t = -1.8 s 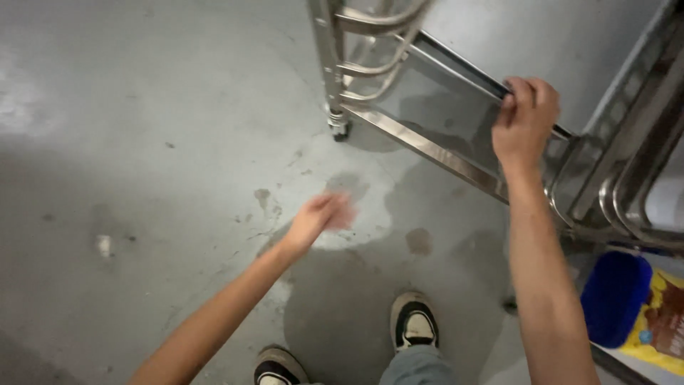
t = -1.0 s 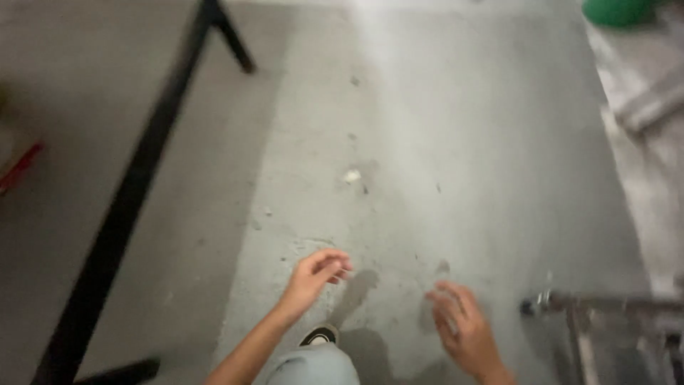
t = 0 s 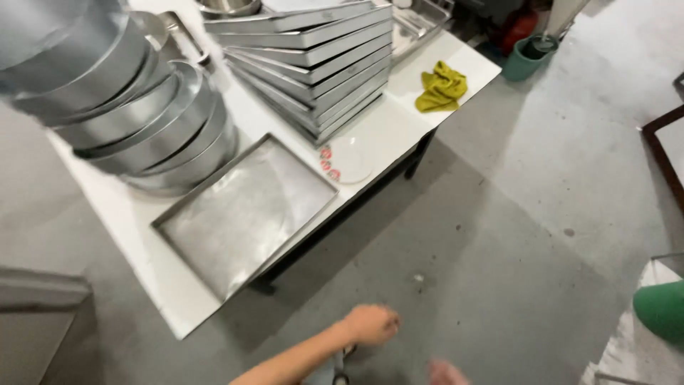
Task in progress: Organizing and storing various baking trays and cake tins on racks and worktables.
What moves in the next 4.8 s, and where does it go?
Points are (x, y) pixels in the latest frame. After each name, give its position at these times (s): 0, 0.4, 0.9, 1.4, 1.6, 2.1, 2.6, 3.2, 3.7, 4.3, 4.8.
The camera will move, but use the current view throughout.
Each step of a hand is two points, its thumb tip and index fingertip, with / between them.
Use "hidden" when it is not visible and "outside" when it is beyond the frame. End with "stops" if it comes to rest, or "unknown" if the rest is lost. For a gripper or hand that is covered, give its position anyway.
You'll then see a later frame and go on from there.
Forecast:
left hand: (393, 332)/(395, 326) outside/(323, 382) outside (201, 384)/(209, 368) (100, 364)/(108, 348) (103, 293)/(117, 288) (79, 201)/(89, 198) (68, 175)/(83, 175) (39, 150)/(52, 152) (16, 142)/(39, 141) (6, 144)/(28, 138)

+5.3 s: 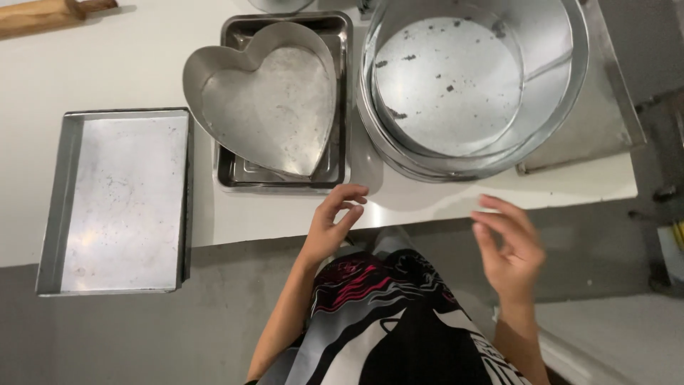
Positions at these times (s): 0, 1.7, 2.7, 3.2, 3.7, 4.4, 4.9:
small deep round cake tin with dark spots: (468, 77) (153, 108) (164, 43) (158, 22) stops
nested bunch of round metal cake tins: (470, 150) (469, 92) (545, 92) (564, 88) (585, 92) (609, 94) (548, 88)
left hand: (362, 210)/(365, 190) (167, 151)/(124, 141) (208, 98)/(189, 101) (169, 96)/(159, 87) (420, 151)/(424, 141) (428, 128)/(408, 119) (411, 122)/(410, 114)
right hand: (475, 223)/(475, 214) (436, 240)/(448, 220) (515, 199)/(520, 200) (510, 195)/(527, 199) (531, 208)/(560, 218) (586, 221)/(611, 234) (520, 200)/(515, 209)

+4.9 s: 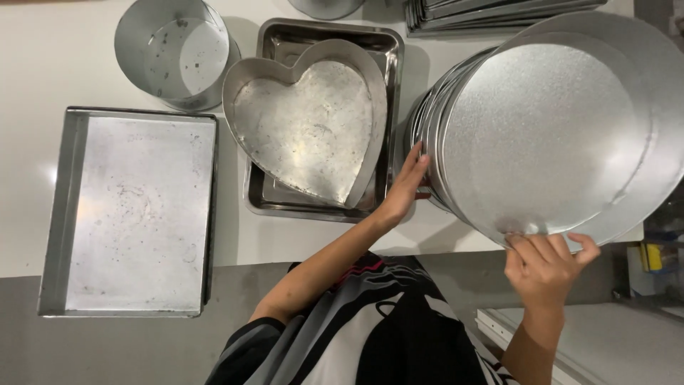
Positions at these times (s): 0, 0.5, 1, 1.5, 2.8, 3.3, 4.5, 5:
nested bunch of round metal cake tins: (556, 134) (535, 137) (535, 139) (484, 121) (313, 107) (301, 100) (307, 119) (307, 119)
left hand: (422, 157)/(417, 143) (432, 159)/(419, 147) (440, 172)/(433, 154) (415, 180)/(366, 124) (315, 121)/(237, 83) (313, 126)/(241, 86) (295, 149)/(245, 107) (260, 197)/(257, 189)
right hand: (522, 238)/(516, 246) (500, 236)/(512, 236) (494, 235)/(513, 249) (474, 246)/(504, 244) (334, 183)/(341, 175) (320, 185)/(326, 161) (349, 216)/(365, 181) (360, 196)/(363, 177)

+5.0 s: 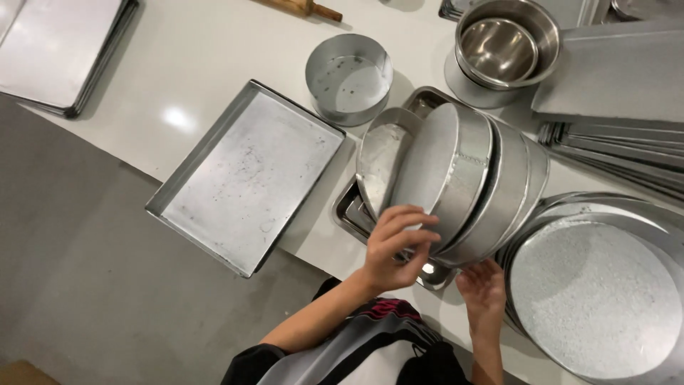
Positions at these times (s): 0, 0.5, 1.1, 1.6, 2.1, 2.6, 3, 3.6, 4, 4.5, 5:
left hand: (421, 240)/(431, 234) (437, 279)/(457, 286) outside outside outside (582, 348)/(571, 339) (663, 345)/(647, 341) (658, 335)/(647, 328) outside outside (678, 329)/(682, 329)
right hand: (474, 275)/(481, 257) (461, 284)/(480, 265) outside outside outside outside outside outside outside outside outside

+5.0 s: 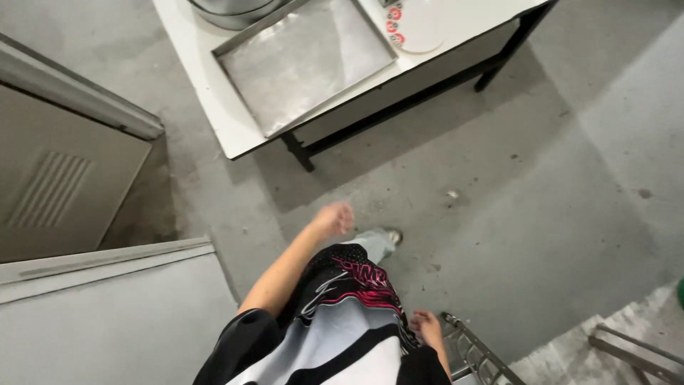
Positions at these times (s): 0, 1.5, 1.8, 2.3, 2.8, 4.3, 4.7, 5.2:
shallow rectangular metal baking tray: (305, 62) (412, 274) (424, 308) (487, 343) (508, 358) outside outside outside
left hand: (342, 205)/(349, 212) (382, 212)/(378, 216) (400, 247)/(397, 249) (447, 275)/(447, 277) (469, 287)/(470, 290) (604, 343)/(611, 339) (619, 357)/(625, 353) (617, 359)/(625, 356)
right hand: (413, 316)/(411, 312) (339, 298)/(341, 299) (363, 309)/(364, 306) (410, 335)/(410, 331) (426, 342)/(426, 339) outside outside outside

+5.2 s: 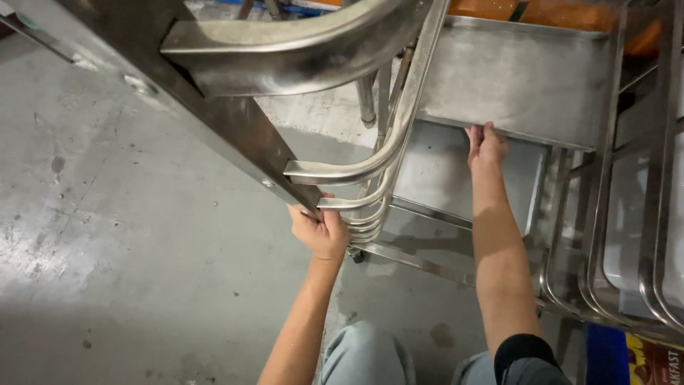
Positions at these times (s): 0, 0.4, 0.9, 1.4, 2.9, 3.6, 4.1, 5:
shallow rectangular metal baking tray: (515, 83) (517, 85) (489, 123) hidden hidden hidden hidden hidden
left hand: (326, 200)/(314, 191) (325, 195)/(316, 191) (321, 238)/(310, 233) outside outside unknown
right hand: (490, 121)/(489, 122) (488, 122)/(479, 126) (410, 272)/(399, 263) outside outside outside unknown

